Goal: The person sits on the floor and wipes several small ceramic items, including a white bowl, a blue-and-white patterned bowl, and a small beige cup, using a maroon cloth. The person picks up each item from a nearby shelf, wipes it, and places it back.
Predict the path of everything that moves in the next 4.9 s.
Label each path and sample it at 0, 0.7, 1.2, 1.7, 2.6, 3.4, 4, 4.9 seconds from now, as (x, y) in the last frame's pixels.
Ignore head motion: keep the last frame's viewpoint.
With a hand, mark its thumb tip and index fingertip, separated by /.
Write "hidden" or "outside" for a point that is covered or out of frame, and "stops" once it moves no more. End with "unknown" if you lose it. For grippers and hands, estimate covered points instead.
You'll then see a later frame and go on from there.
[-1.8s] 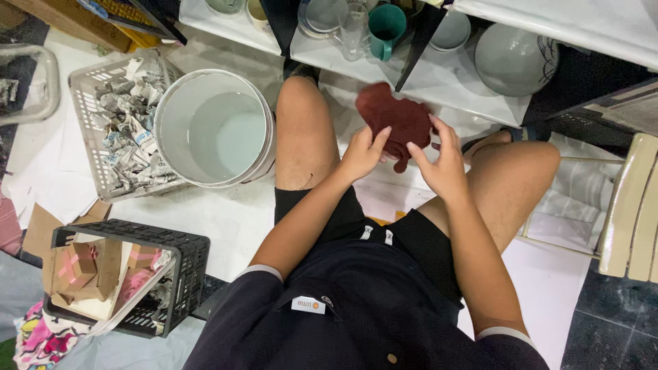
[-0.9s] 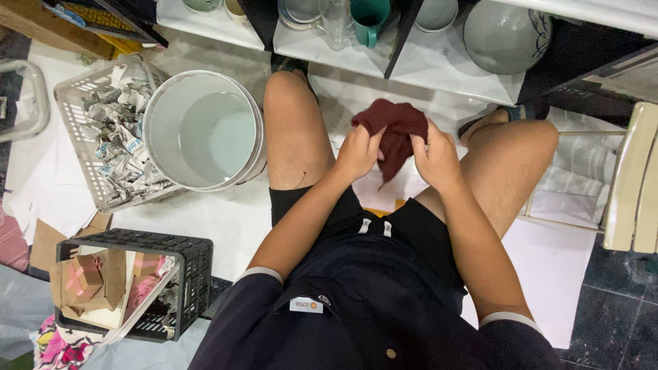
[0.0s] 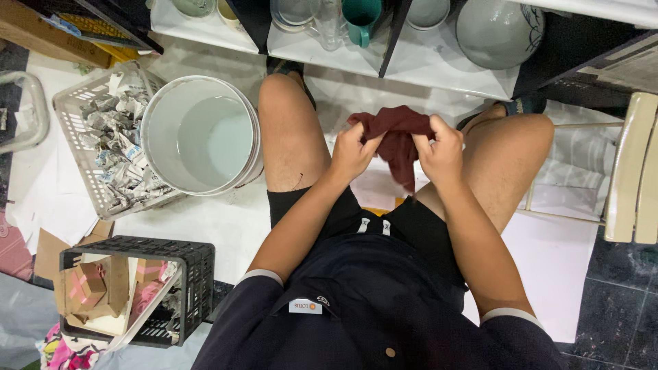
left hand: (383, 132)/(379, 129) (391, 142)/(381, 136) (388, 133)/(386, 122) (381, 124)/(379, 112) (385, 131)/(384, 121) (388, 128)/(383, 123) (376, 145)/(376, 132) (383, 137)/(380, 133)
right hand: (413, 126)/(423, 130) (405, 135)/(415, 120) (394, 138)/(409, 116) (407, 137)/(409, 111) (407, 138)/(410, 119) (413, 129)/(413, 122) (401, 142)/(417, 136) (411, 139)/(412, 127)

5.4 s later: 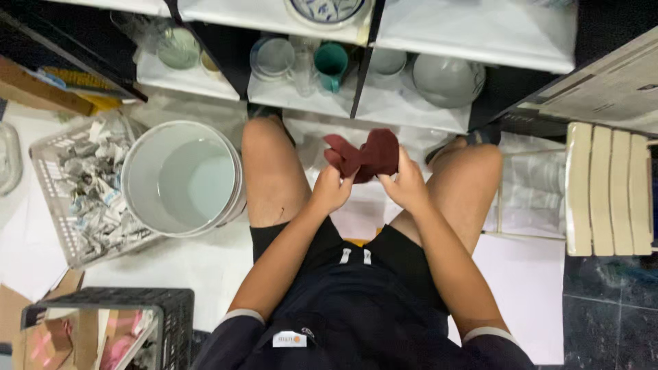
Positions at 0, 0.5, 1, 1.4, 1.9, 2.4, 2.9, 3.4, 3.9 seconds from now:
maroon cloth: (365, 155) (366, 165) (364, 162) (357, 171) (368, 163) (375, 167) (360, 170) (367, 171) (359, 168)
left hand: (355, 170)/(353, 163) (360, 173)/(357, 168) (355, 168)/(350, 164) (348, 167)/(351, 157) (358, 177)/(358, 169) (364, 180)/(355, 165) (352, 169)/(347, 169) (361, 179)/(352, 165) (343, 167)/(341, 157)
right hand: (381, 169)/(386, 143) (379, 167)/(381, 156) (380, 164)/(383, 152) (374, 164)/(374, 158) (384, 174)/(386, 164) (379, 166)/(386, 156) (376, 171)/(372, 153) (375, 171)/(380, 156) (377, 170)/(379, 163)

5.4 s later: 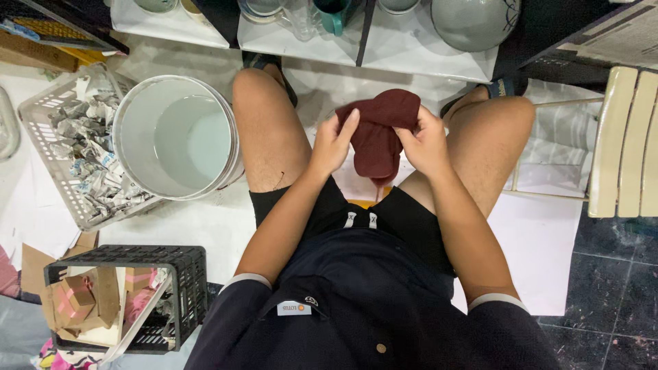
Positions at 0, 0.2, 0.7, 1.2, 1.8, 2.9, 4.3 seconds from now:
maroon cloth: (379, 129) (385, 124) (383, 148) (367, 121) (374, 150) (377, 129) (362, 147)
left hand: (356, 114)/(358, 119) (354, 108)/(328, 103) (373, 139)/(371, 129) (361, 126)/(359, 112) (365, 129)/(364, 123) (367, 127)/(367, 125) (360, 132)/(364, 149)
right hand: (393, 122)/(395, 109) (393, 120)/(395, 110) (386, 130)/(398, 130) (379, 126)/(384, 106) (393, 124)/(400, 130) (401, 125)/(394, 121) (430, 18)/(431, 11)

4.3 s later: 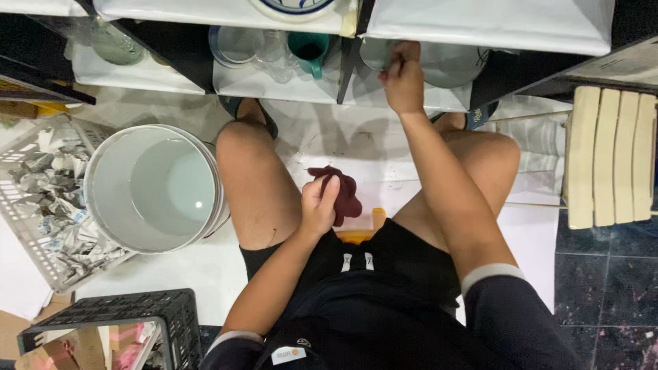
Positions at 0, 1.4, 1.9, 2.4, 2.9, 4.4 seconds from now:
maroon cloth: (339, 193) (321, 177) (293, 179) (303, 181) (308, 179) (309, 164)
small white bowl: (237, 43) (237, 43) (237, 43) (244, 51) (215, 92) (357, 167)
small grey ceramic bowl: (378, 53) (378, 36) stops
left hand: (336, 180)/(342, 194) (288, 164)/(314, 163) (266, 162)/(282, 160) (283, 160)/(304, 156) (303, 162)/(315, 167) (323, 166)/(317, 168)
right hand: (397, 59)/(397, 52) (327, 104)/(329, 100) (256, 73)/(249, 91) (263, 62)/(258, 83) (251, 98)/(263, 120) (377, 158)/(372, 158)

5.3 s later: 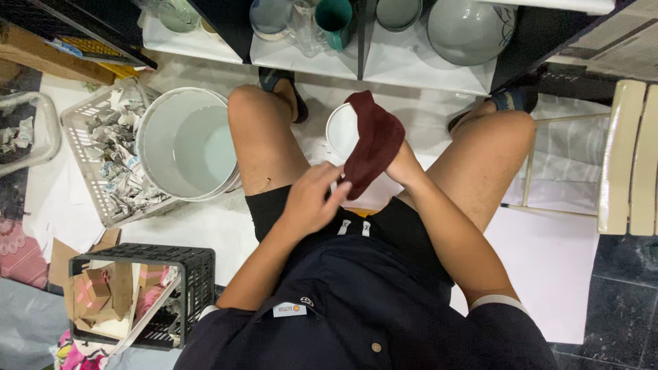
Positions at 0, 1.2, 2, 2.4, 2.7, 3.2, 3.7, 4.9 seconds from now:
maroon cloth: (372, 142) (420, 101) (384, 119) (378, 104) (381, 126) (331, 126) (332, 134) (349, 130)
small white bowl: (345, 131) (325, 128) (326, 127) (330, 130) (333, 134) hidden hidden hidden
left hand: (347, 185)/(346, 173) (319, 123)/(337, 123) (322, 123)/(339, 121) (327, 126)/(344, 125) (332, 128)/(349, 128) (351, 136)/(363, 127) (354, 132)/(341, 95) (324, 120)/(334, 108)
right hand: (368, 145)/(366, 133) (419, 110)/(416, 102) (394, 108)/(395, 109) (392, 110)/(392, 96) (402, 107)/(396, 79) (333, 159)/(317, 126) (365, 129)/(368, 115) (391, 119)/(394, 117)

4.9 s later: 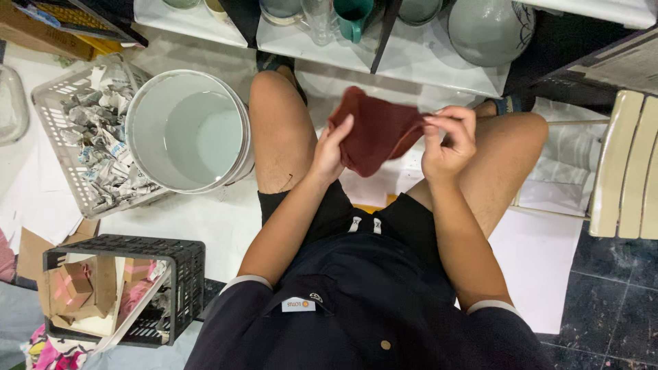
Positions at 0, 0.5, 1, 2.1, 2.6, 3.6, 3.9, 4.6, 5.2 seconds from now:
maroon cloth: (375, 131) (371, 123) (403, 129) (417, 136) (404, 142) (384, 122) (387, 129) (393, 140) (388, 130)
left hand: (347, 118)/(355, 105) (338, 119)/(354, 107) (352, 123)/(347, 96) (398, 126)/(389, 129) (400, 138)/(398, 129) (358, 114)/(364, 115) (359, 117)/(383, 119) (381, 132)/(377, 117) (364, 111)/(371, 129)
right hand: (425, 123)/(429, 122) (407, 127)/(407, 100) (422, 120)/(412, 111) (434, 140)/(439, 130) (427, 135)/(422, 123) (399, 120)/(395, 113) (399, 125)/(394, 116) (401, 134)/(399, 117) (425, 119)/(412, 119)

